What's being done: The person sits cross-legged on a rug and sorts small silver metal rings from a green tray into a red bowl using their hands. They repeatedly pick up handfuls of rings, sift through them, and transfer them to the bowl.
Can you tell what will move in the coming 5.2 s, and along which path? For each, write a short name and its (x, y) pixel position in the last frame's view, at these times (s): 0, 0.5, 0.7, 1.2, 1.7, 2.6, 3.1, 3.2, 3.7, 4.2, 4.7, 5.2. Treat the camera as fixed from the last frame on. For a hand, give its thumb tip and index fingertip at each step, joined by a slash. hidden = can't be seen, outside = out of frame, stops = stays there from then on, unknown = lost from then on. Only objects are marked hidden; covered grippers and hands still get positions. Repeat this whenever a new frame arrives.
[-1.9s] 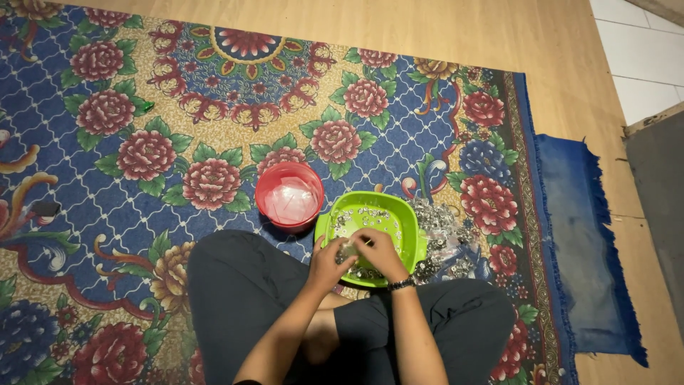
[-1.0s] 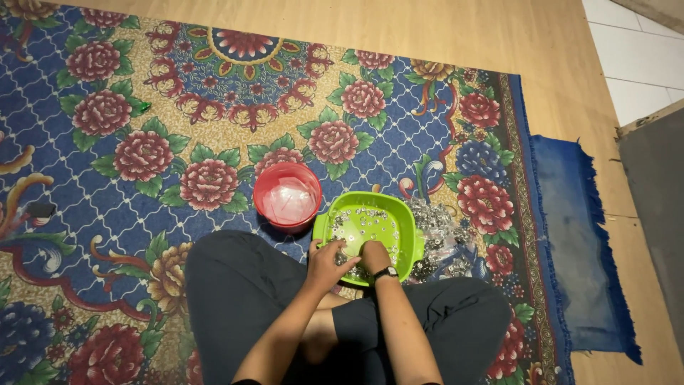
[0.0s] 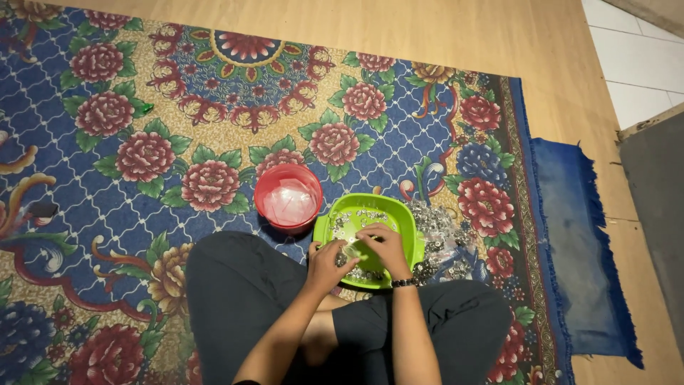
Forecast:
right hand: (357, 236)/(357, 233) (361, 240)/(357, 237) (347, 255)/(344, 245) (350, 262)/(350, 263) (356, 239)/(360, 232) (351, 268)/(355, 267) (355, 259)/(356, 256) (354, 260)/(356, 257) (356, 258)/(356, 258) (351, 248)/(347, 240) (354, 256)/(348, 250) (357, 242)/(350, 237)

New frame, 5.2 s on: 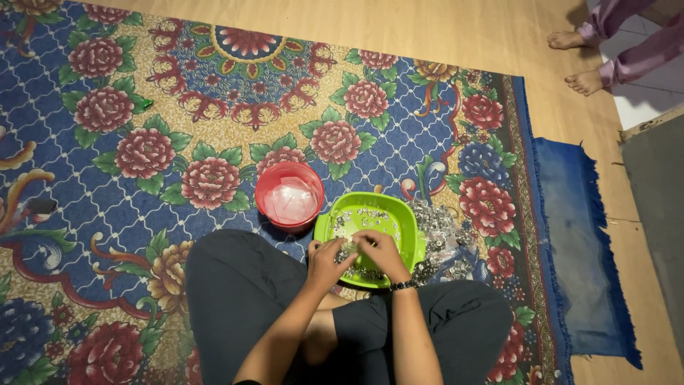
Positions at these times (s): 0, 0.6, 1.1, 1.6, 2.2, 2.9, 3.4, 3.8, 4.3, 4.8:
right hand: (357, 240)/(351, 235) (345, 260)/(350, 267) (359, 243)/(355, 239) (349, 243)/(347, 238) (356, 242)/(358, 238) (346, 261)/(349, 268) (356, 235)/(356, 233) (344, 242)/(345, 235) (344, 246)/(346, 249) (362, 233)/(359, 233)

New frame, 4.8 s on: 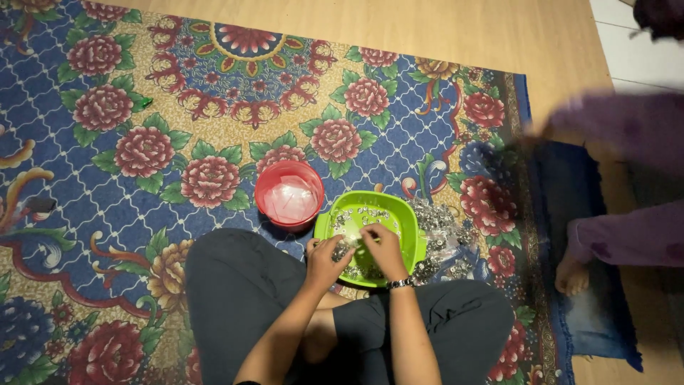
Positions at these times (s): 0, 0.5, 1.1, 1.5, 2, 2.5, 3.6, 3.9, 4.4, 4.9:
right hand: (362, 232)/(359, 232) (335, 260)/(341, 262) (357, 244)/(356, 241) (351, 240)/(352, 235) (358, 243)/(359, 234) (348, 256)/(349, 264) (344, 252)/(344, 244) (339, 261)/(343, 265) (353, 250)/(351, 246) (345, 238)/(347, 235)

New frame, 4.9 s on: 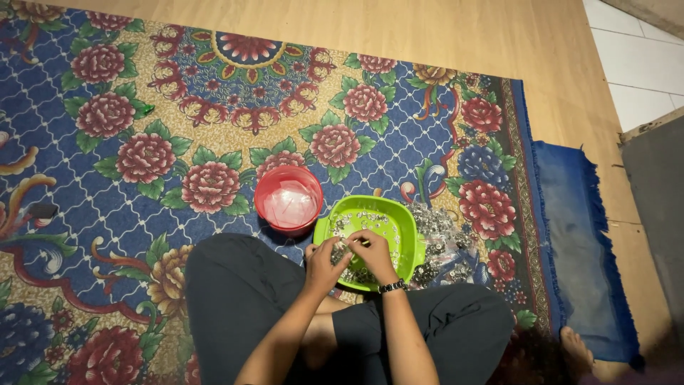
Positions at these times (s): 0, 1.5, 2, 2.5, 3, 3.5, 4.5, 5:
small clear plastic bag of silver rings: (339, 252) (336, 250) (336, 250) (334, 247) (344, 256) (346, 255) (353, 259) (459, 248)
left hand: (352, 254)/(340, 239) (345, 250)/(342, 237) (342, 248)/(343, 238) (340, 247)/(336, 231) (340, 244)/(341, 244) (344, 244)/(343, 244) (348, 250)/(348, 249) (340, 247)/(343, 238)
right hand: (345, 242)/(347, 239) (339, 241)/(340, 243) (336, 238)/(336, 239) (340, 238)/(346, 243) (345, 245)/(348, 248) (351, 243)/(349, 241) (358, 251)/(359, 254) (473, 247)/(474, 240)

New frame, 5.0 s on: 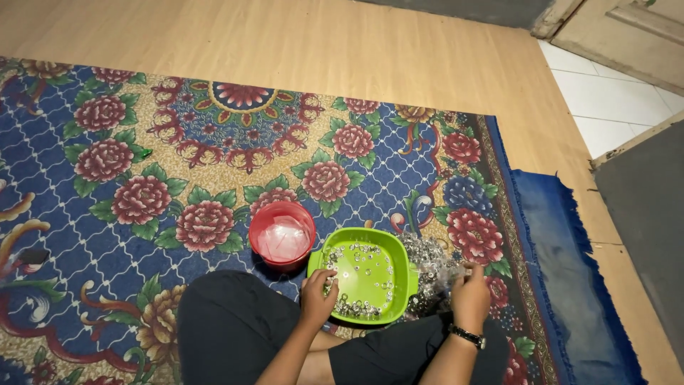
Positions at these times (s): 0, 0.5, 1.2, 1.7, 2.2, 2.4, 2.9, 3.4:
small clear plastic bag of silver rings: (450, 277) (449, 265) (444, 263) hidden hidden hidden hidden hidden
small empty clear plastic bag: hidden hidden hidden (288, 230) (298, 231) (302, 228) (338, 290) (339, 281)
left hand: (334, 282)/(337, 273) (335, 281)/(338, 276) (295, 240)/(294, 223) (285, 239)/(284, 240) (301, 231)/(299, 233) (309, 245)/(308, 238) (338, 295)/(343, 296) (326, 280)/(332, 284)
right hand: (464, 276)/(464, 268) (454, 263)/(479, 251) (439, 265)/(473, 252) (420, 262)/(443, 250) (417, 263)/(436, 251) (388, 264)/(394, 246) (344, 301)/(343, 290) (352, 290)/(346, 293)

